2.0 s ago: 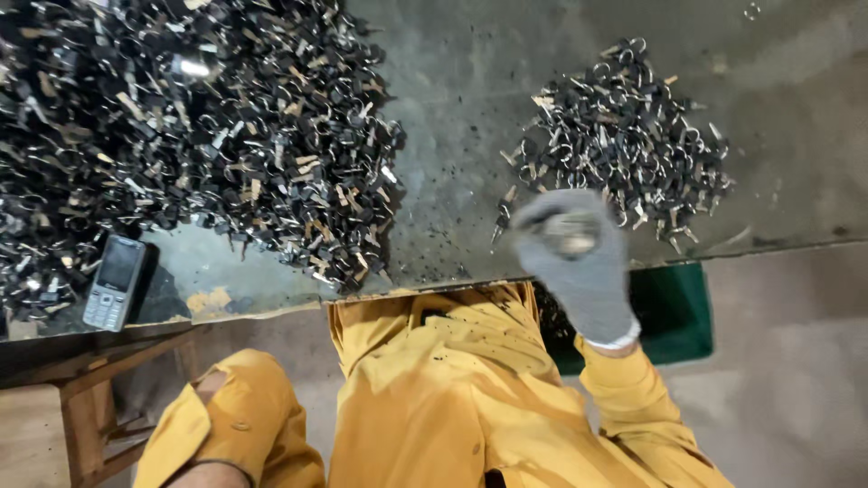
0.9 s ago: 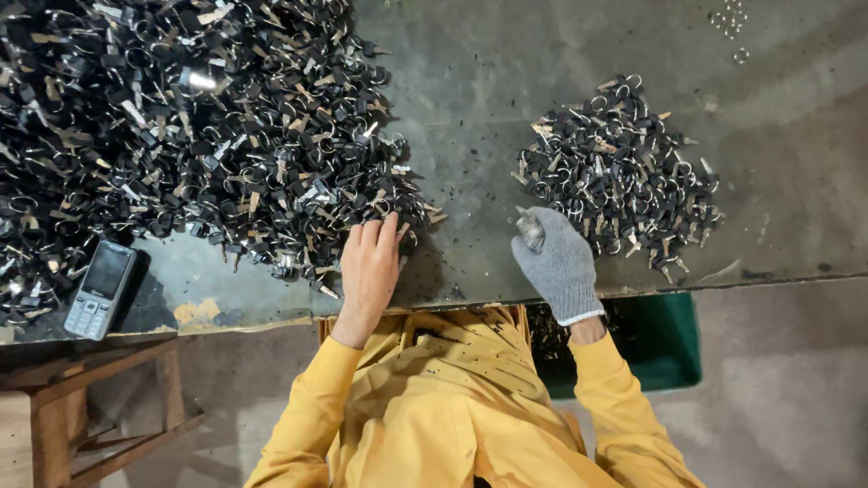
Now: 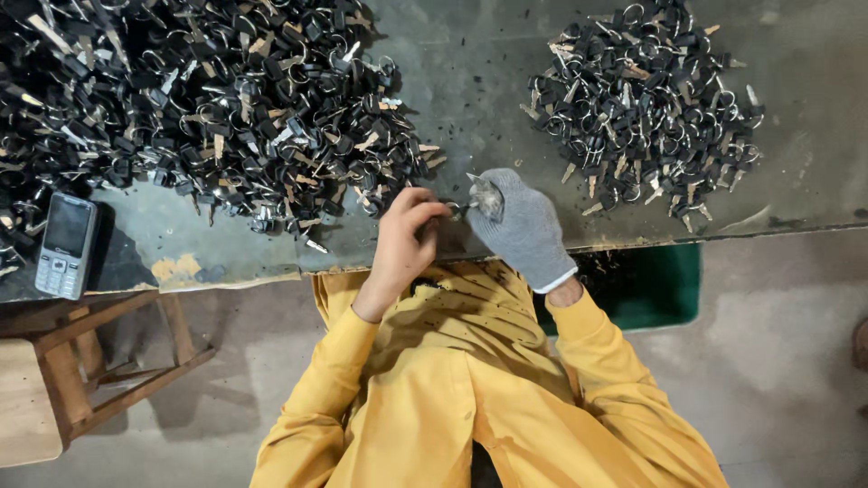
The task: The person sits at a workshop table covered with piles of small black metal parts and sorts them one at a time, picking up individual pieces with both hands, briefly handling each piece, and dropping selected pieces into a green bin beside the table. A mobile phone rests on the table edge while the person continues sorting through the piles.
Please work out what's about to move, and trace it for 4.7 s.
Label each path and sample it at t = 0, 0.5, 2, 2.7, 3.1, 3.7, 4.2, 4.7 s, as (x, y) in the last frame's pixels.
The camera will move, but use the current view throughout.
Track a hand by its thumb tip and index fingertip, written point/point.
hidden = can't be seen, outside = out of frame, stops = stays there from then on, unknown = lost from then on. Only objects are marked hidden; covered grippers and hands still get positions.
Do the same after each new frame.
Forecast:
small blade with wrapped handle: (486, 198) (459, 216) (470, 233) (499, 213) (516, 204) (519, 208) (486, 230) (476, 225)
black-headed keys on a ring: (449, 210) (450, 202) (446, 216) (470, 218) (468, 226) (480, 229) (470, 213) (469, 217)
left hand: (432, 224)/(444, 209) (436, 222)/(435, 208) (449, 233)/(445, 204) (470, 222)/(469, 204) (470, 226)/(471, 213) (484, 242)/(490, 221) (458, 231)/(459, 213) (456, 233)/(461, 219)
right hand: (474, 204)/(483, 179) (452, 222)/(470, 213) (460, 243)/(474, 223) (484, 233)/(497, 201) (493, 224)/(514, 188) (502, 234)/(506, 200) (477, 238)/(498, 228) (478, 229)/(497, 221)

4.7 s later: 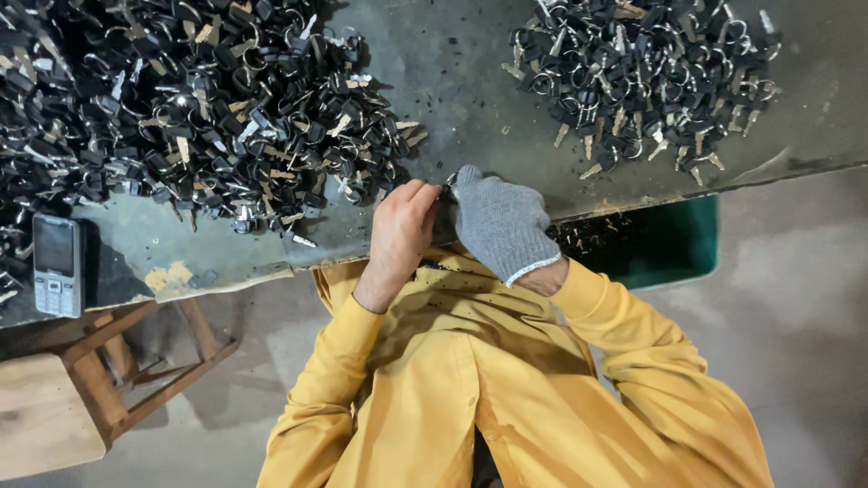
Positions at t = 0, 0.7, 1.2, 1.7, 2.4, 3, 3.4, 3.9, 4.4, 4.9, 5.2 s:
small blade with wrapped handle: (453, 197) (457, 204) (460, 209) (462, 222) (447, 201) (465, 186) (457, 179) (438, 202) (430, 199) (432, 209) (433, 214)
black-headed keys on a ring: (446, 188) (442, 184) (447, 187) (449, 201) (444, 185) (455, 174) (486, 139) (533, 116) stops
left hand: (433, 207)/(436, 192) (426, 206)/(427, 190) (427, 215)/(435, 185) (443, 217)/(449, 188) (426, 222)/(431, 197) (436, 224)/(434, 203) (412, 205)/(405, 174) (413, 209)/(412, 195) (410, 211)/(414, 198) (411, 208)/(414, 188) (415, 207)/(405, 181)
right hand: (456, 200)/(476, 190) (459, 206)/(473, 201) (455, 222)/(471, 196) (449, 235)/(458, 204) (453, 210)/(467, 198) (458, 189)/(482, 180) (448, 200)/(461, 173) (431, 208)/(452, 197) (436, 201)/(449, 193) (430, 216)/(442, 205) (430, 222)/(447, 205)

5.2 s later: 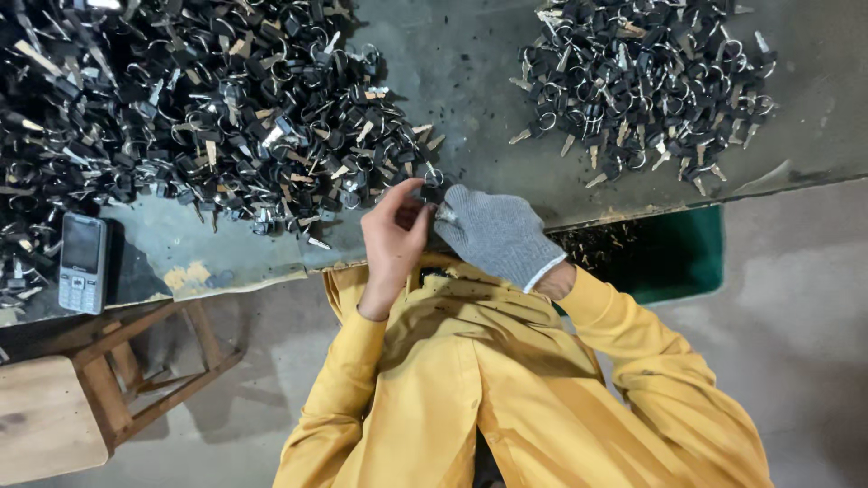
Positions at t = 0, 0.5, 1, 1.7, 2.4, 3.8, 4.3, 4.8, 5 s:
small blade with wrapped handle: (446, 214) (457, 213) (478, 198) (472, 201) (451, 197) (465, 209) (471, 195) (477, 180) (465, 206)
black-headed keys on a ring: (431, 190) (436, 199) (452, 211) (446, 184) (441, 192) (445, 191) (443, 189) (520, 133) (529, 145)
black-headed keys on a ring: hidden hidden hidden hidden hidden hidden hidden (396, 175) (435, 206)
left hand: (428, 208)/(420, 183) (435, 213)/(429, 185) (452, 223)/(458, 189) (445, 206)/(438, 195) (433, 211)/(438, 198) (440, 214)/(439, 189) (433, 220)/(439, 202) (402, 198)/(400, 176) (448, 212)/(442, 211)
right hand: (443, 221)/(459, 206) (447, 224)/(465, 205) (468, 223)/(464, 190) (464, 207)/(484, 195) (459, 206)/(473, 197) (455, 222)/(472, 211) (456, 207)/(467, 198) (467, 200)/(475, 178) (452, 225)/(458, 179)

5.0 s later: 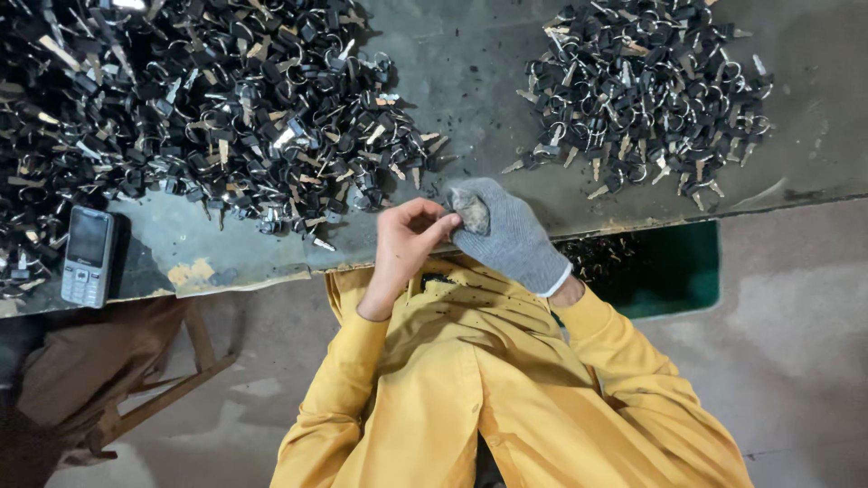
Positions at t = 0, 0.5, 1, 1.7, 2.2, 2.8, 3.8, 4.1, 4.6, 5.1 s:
black-headed keys on a ring: (441, 211) (447, 205) (440, 203) (445, 196) (450, 196) (444, 204) (452, 201) (447, 188) stops
left hand: (454, 217)/(447, 216) (442, 214)/(436, 201) (432, 221)/(429, 208) (426, 217)/(426, 203) (430, 222)/(435, 201) (449, 219)/(447, 192) (430, 217)/(442, 183) (443, 210)/(438, 199) (435, 219)/(438, 204) (440, 215)/(435, 193)
right hand: (458, 229)/(465, 185) (458, 225)/(474, 211) (453, 223)/(472, 212) (453, 216)/(469, 214) (455, 228)/(465, 221) (459, 233)/(474, 212) (467, 236)/(479, 210) (461, 223)/(481, 211) (460, 209)/(472, 201) (456, 221)/(473, 212)

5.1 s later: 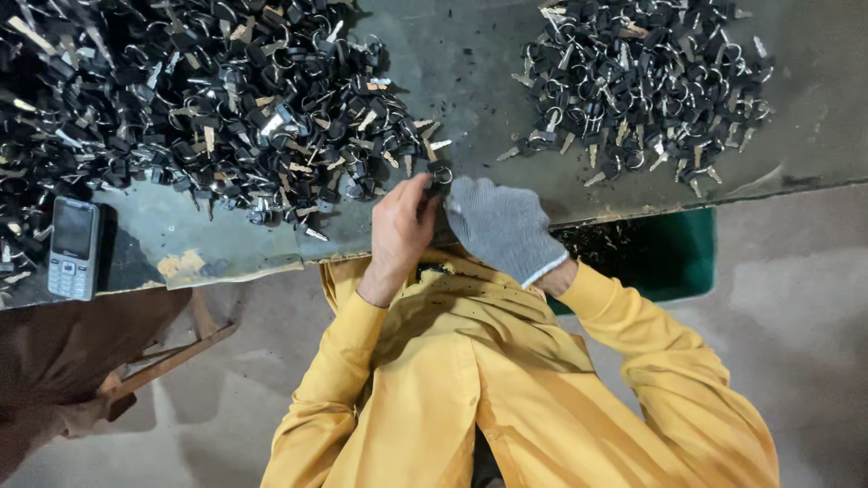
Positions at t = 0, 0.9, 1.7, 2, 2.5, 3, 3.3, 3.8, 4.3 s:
small blade with wrapped handle: (452, 206) (458, 199) (486, 160) (444, 199) (450, 198) (433, 193) (436, 198) (443, 207) (462, 183)
black-headed keys on a ring: (439, 178) (438, 190) (523, 127) stops
black-headed keys on a ring: hidden hidden (412, 167) (425, 185) (424, 187) (426, 187) (426, 180) (426, 181) (435, 178)
left hand: (435, 199)/(429, 177) (439, 204)/(437, 176) (420, 186)/(417, 165) (422, 200)/(415, 189) (420, 204)/(416, 191) (416, 208)/(421, 193) (417, 209)/(419, 186) (428, 201)/(422, 176) (441, 188)/(440, 161)
right hand: (451, 205)/(468, 196) (447, 212)/(464, 198) (473, 175)/(488, 155) (438, 208)/(459, 199) (442, 210)/(463, 196) (439, 199)/(451, 185) (438, 214)/(451, 200) (439, 213)/(452, 201) (447, 197)/(462, 174)

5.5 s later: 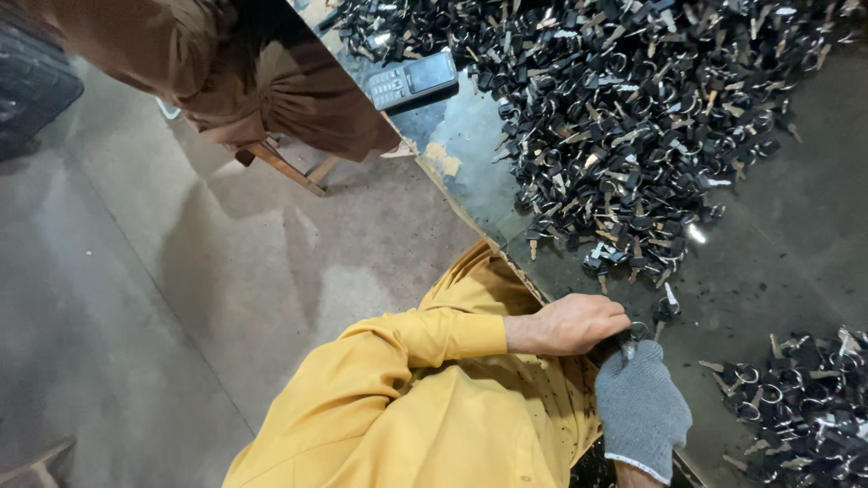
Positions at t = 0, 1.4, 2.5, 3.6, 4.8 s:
small blade with wrapped handle: (629, 348) (617, 352) (621, 374) (711, 410) (628, 368)
black-headed keys on a ring: (633, 332) (617, 342) (617, 353) hidden hidden
black-headed keys on a ring: (666, 308) (666, 308) (666, 308) (635, 325) (633, 345)
left hand: (606, 334)/(616, 327) (594, 337)/(612, 334) (605, 360)/(630, 345) (620, 327)/(648, 326) (607, 342)/(615, 332)
right hand: (616, 348)/(637, 359) (614, 355)/(628, 364) (605, 371)/(628, 368) (688, 397)/(727, 399) (618, 365)/(637, 379)

